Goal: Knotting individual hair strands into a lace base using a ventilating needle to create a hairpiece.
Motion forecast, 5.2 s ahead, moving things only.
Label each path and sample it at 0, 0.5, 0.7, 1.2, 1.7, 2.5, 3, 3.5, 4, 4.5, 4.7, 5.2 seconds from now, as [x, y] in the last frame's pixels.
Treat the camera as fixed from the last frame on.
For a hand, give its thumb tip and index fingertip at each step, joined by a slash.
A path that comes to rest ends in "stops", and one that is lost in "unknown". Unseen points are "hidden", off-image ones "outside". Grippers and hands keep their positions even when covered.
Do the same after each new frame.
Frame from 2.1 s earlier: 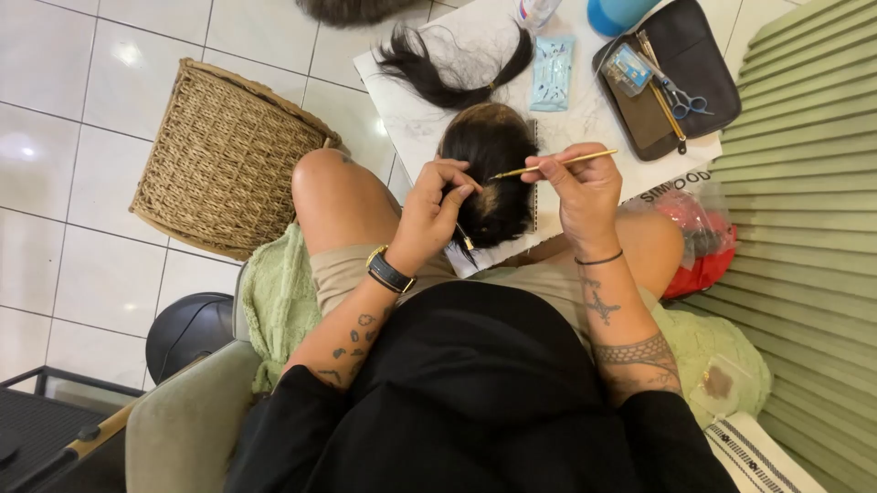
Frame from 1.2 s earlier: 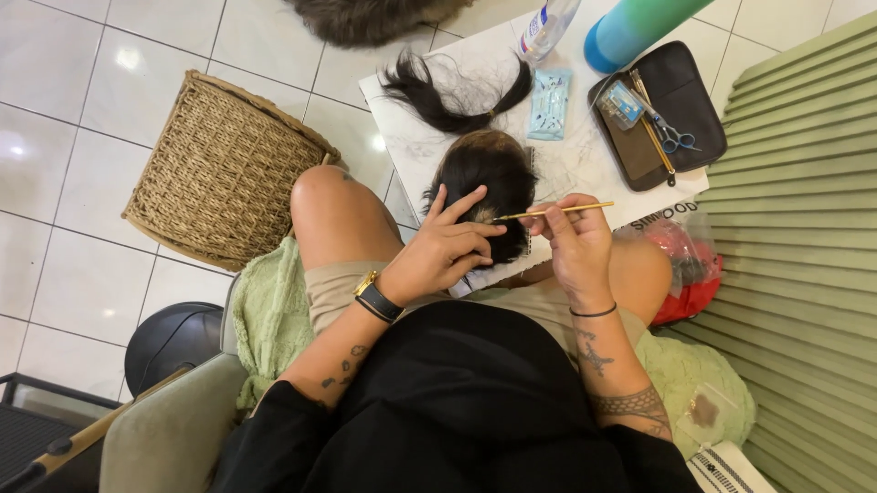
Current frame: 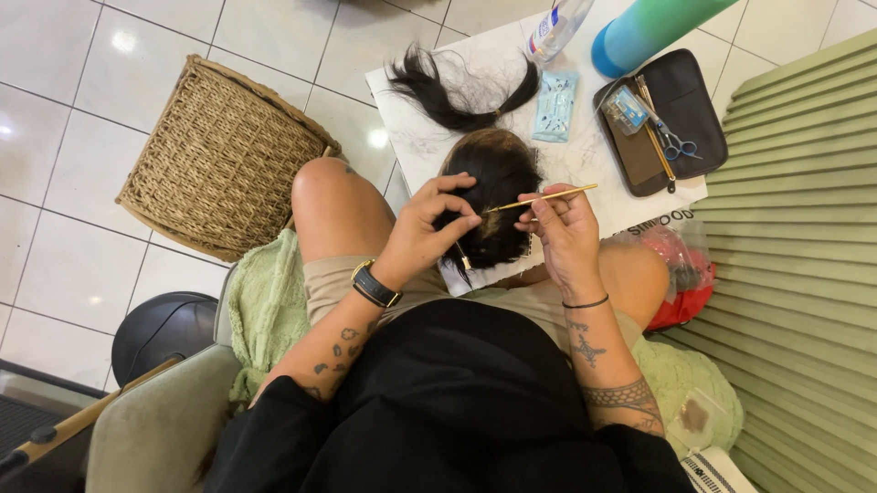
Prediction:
gold ventilating needle: [544, 197] [547, 202] [553, 198] [557, 206] [632, 164] [551, 204] [543, 186] [541, 192] [546, 193] [554, 204] [554, 190] [617, 167]
left hand: [476, 221]/[471, 218] [461, 202]/[462, 204] [470, 204]/[469, 206] [471, 203]/[470, 205] [477, 225]/[471, 226] [499, 262]/[490, 259] [499, 261]/[490, 259] [470, 214]/[464, 210] [462, 205]/[461, 207] [466, 206]/[466, 210] [469, 210]/[466, 212] [367, 151]/[368, 153]
right hand: [539, 202]/[548, 192] [541, 203]/[550, 197] [549, 201]/[561, 193] [556, 200]/[565, 200] [635, 158]/[640, 165] [547, 204]/[559, 198] [541, 186]/[548, 181] [536, 194]/[544, 188] [544, 194]/[554, 187] [550, 196]/[561, 198] [550, 186]/[563, 185] [604, 163]/[604, 158]

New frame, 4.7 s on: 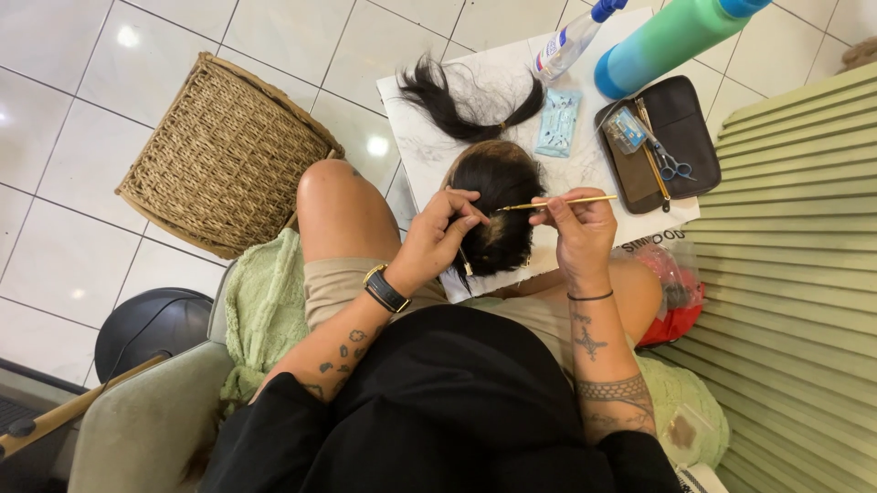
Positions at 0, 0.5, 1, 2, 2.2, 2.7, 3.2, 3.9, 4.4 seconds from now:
gold ventilating needle: [558, 203] [616, 184] [552, 211] [549, 264] [556, 265] hidden hidden [542, 236] hidden
gray comb: hidden hidden [547, 204] [513, 226] [520, 229] [651, 169] [595, 167] [514, 178] [623, 151]
left hand: [476, 217]/[473, 219] [381, 155]/[381, 156] [527, 210]/[517, 202] [486, 260]/[480, 256] [485, 260]/[479, 255] [478, 257]/[475, 260] [483, 258]/[473, 256] [488, 262]/[481, 257] [502, 223]/[507, 214]
right hand: [554, 198]/[566, 199] [604, 179]/[605, 175] [544, 219]/[544, 216] [566, 251]/[543, 240] [572, 253]/[552, 242] [645, 206]/[656, 198] [613, 197]/[611, 187] [558, 204]/[543, 188] [631, 185]/[646, 169]

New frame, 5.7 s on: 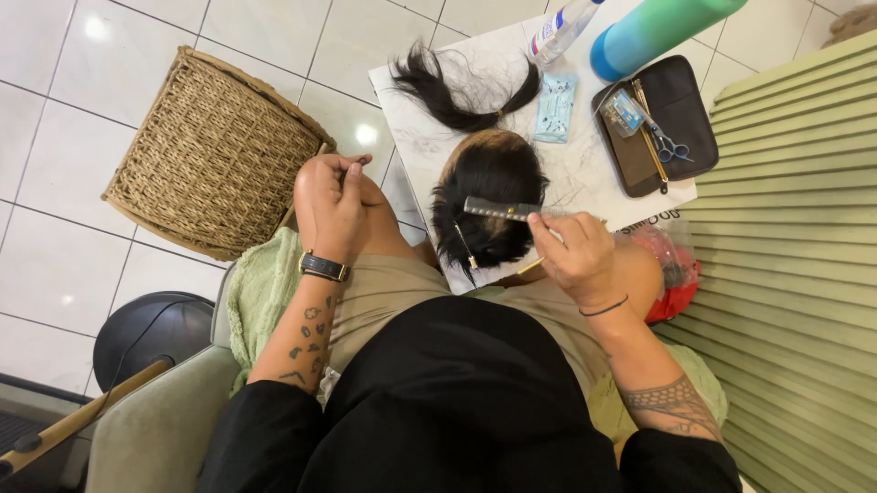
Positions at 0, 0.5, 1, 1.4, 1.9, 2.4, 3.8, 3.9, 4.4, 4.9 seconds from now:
gold ventilating needle: [529, 266] [592, 173] [572, 175] [561, 167] [618, 131] [536, 150] [616, 217] [616, 225] [560, 217] [561, 221]
gray comb: [510, 211] [546, 186] [567, 172] [555, 165] [573, 191] stops
left hand: [356, 167]/[353, 167] [356, 163]/[354, 163] [357, 164]/[354, 163] [362, 164]/[358, 163] [500, 241]/[494, 242] [501, 211]/[495, 212] [492, 271]/[487, 269] [505, 279]/[497, 278] [504, 267]/[493, 264] [505, 267]/[494, 263]
right hand: [537, 227]/[531, 220] [599, 181]/[600, 173] [565, 182]/[572, 177] [555, 176]/[559, 176] [586, 142]/[589, 135] [516, 178]/[515, 172] [649, 211]/[608, 212] [645, 220]/[607, 216] [564, 215]/[564, 213] [558, 221]/[564, 216]

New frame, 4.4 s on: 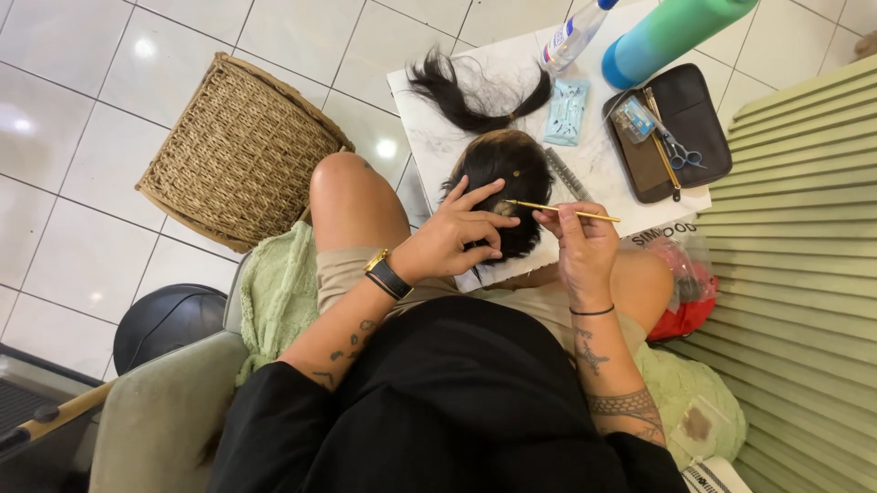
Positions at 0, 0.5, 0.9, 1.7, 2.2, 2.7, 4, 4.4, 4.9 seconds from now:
gold ventilating needle: [563, 211] [563, 212] [563, 216] [553, 200] [554, 202] [558, 200] [575, 182] [597, 191] [616, 192]
left hand: [504, 254]/[494, 251] [505, 254]/[495, 250] [505, 254]/[495, 250] [489, 214]/[485, 211] [481, 198]/[479, 198] [481, 197]/[480, 199] [484, 201]/[481, 202] [482, 193]/[481, 195] [507, 248]/[498, 246]
right hand: [567, 209]/[568, 206] [560, 212]/[566, 208] [552, 217]/[560, 215] [554, 203]/[557, 196] [553, 203]/[558, 197] [559, 203]/[565, 195] [576, 180]/[584, 179] [597, 186]/[601, 188] [615, 188]/[616, 190]

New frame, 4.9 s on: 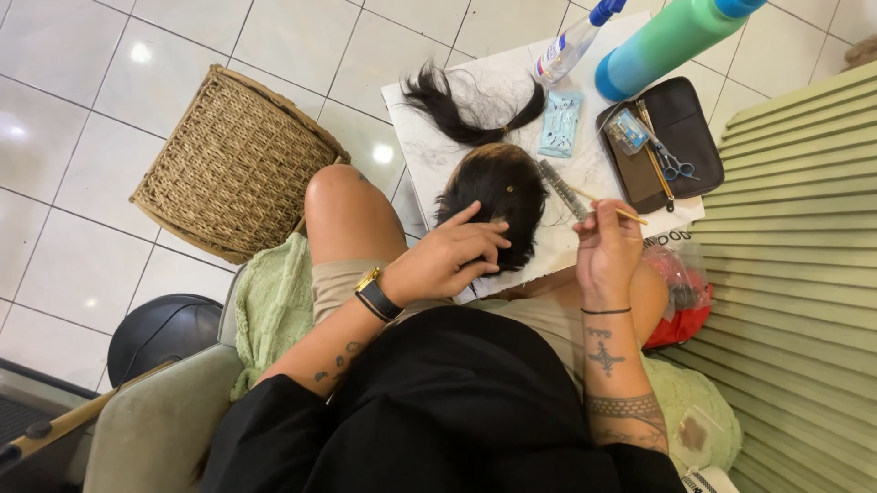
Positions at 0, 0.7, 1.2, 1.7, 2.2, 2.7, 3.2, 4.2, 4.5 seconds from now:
gold ventilating needle: [608, 207] [557, 222] [549, 206] [546, 215] [549, 215] [551, 218] stops
left hand: [500, 266]/[491, 264] [499, 268]/[490, 265] [498, 268]/[489, 266] [483, 226]/[480, 221] [474, 213]/[473, 215] [478, 215]/[477, 217] [481, 218]/[477, 220] [500, 269]/[490, 266] [500, 269]/[490, 266]
right hand: [607, 203]/[608, 205] [556, 224]/[565, 220] [552, 208]/[557, 202] [549, 217]/[553, 209] [550, 217]/[557, 210] [552, 219]/[562, 215] [561, 211]/[570, 210] [561, 221]/[569, 215] [558, 222]/[566, 216]

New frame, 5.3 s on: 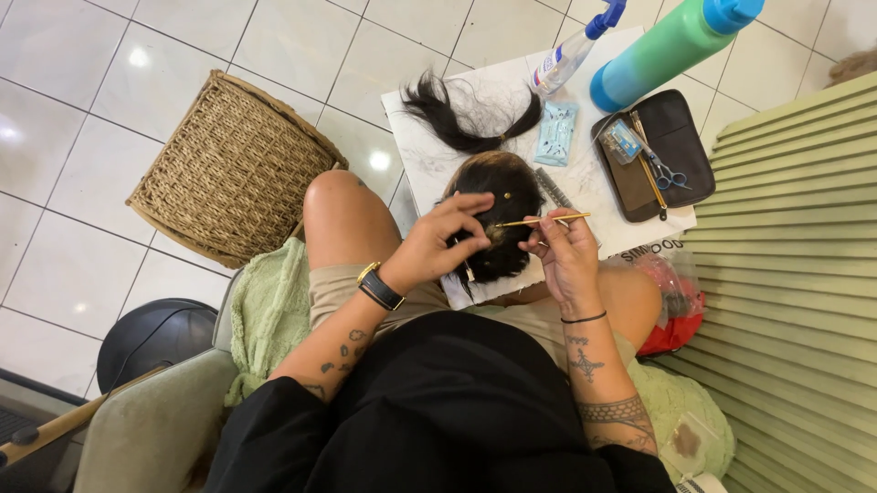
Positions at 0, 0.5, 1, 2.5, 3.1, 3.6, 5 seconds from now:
gold ventilating needle: [544, 220] [545, 222] [551, 221] [582, 201] [558, 224] [566, 231] [543, 217]
left hand: [486, 244]/[482, 241] [473, 218]/[471, 219] [477, 222]/[474, 224] [480, 224]/[476, 224] [506, 205]/[497, 206] [498, 268]/[486, 264] [498, 270]/[489, 268]
right hand: [546, 221]/[552, 215] [548, 223]/[553, 218] [555, 222]/[564, 216] [589, 196]/[597, 199] [557, 223]/[562, 225] [572, 230]/[576, 229] [549, 220]/[552, 213]

